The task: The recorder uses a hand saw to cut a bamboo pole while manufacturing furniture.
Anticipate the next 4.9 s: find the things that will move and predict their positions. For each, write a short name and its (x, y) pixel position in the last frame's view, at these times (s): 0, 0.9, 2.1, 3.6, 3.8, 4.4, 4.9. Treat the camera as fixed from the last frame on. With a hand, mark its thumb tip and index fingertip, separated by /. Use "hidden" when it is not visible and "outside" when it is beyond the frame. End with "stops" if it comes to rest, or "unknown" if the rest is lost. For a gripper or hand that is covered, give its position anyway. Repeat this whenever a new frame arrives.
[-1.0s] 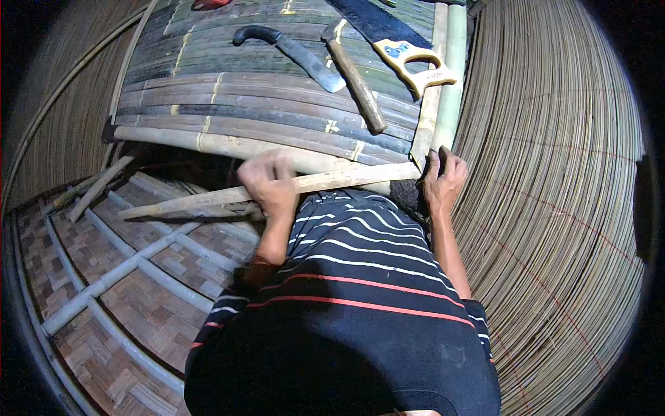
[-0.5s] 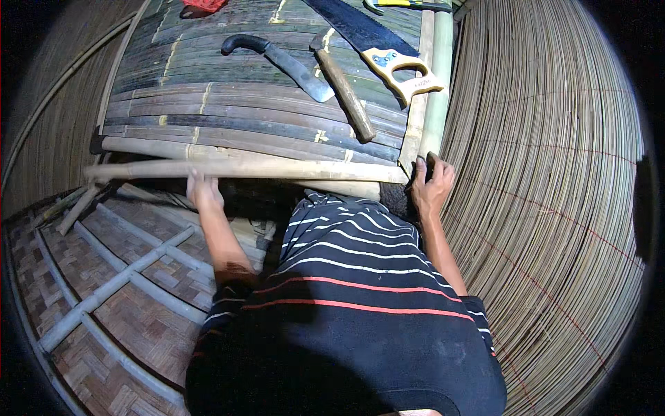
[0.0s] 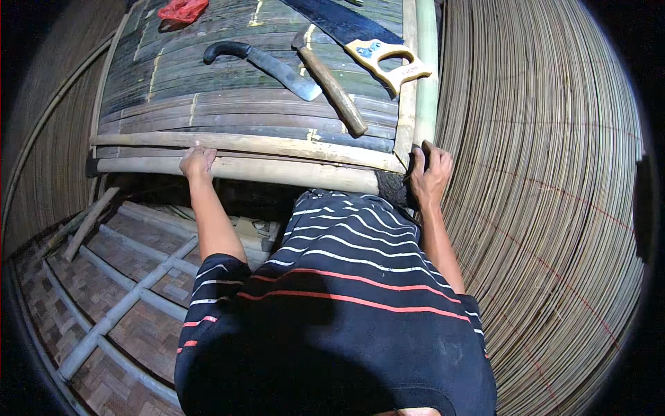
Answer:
long pale bamboo strip: (241, 144) (219, 142) (219, 145) (222, 147) (221, 146) (226, 155) (234, 152)
left hand: (197, 141)/(201, 144) (199, 138)/(188, 174) (205, 134)/(180, 157) (202, 138)/(183, 169) (200, 139)/(183, 171) stops

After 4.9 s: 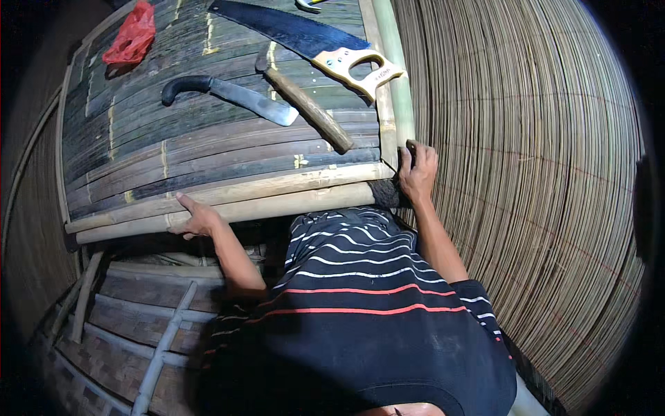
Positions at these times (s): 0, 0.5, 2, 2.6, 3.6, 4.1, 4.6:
long pale bamboo strip: (218, 196) (223, 198) (237, 188) (255, 192) (240, 194) (217, 210) (191, 220)
small black marker: (412, 154) (417, 157) hidden hidden hidden (429, 35) (433, 22)
left hand: (179, 192)/(171, 232) (179, 194)/(170, 235) (273, 177)/(252, 211) (274, 175)/(252, 206) (268, 177)/(252, 219) (266, 198)/(271, 223) (238, 237)/(244, 246)
right hand: (407, 150)/(412, 143) (414, 153)/(419, 145) (567, 165)/(563, 162) (367, 128)/(368, 124) (409, 100)/(408, 80) (420, 31)/(426, 25) (422, 21)/(427, 14)

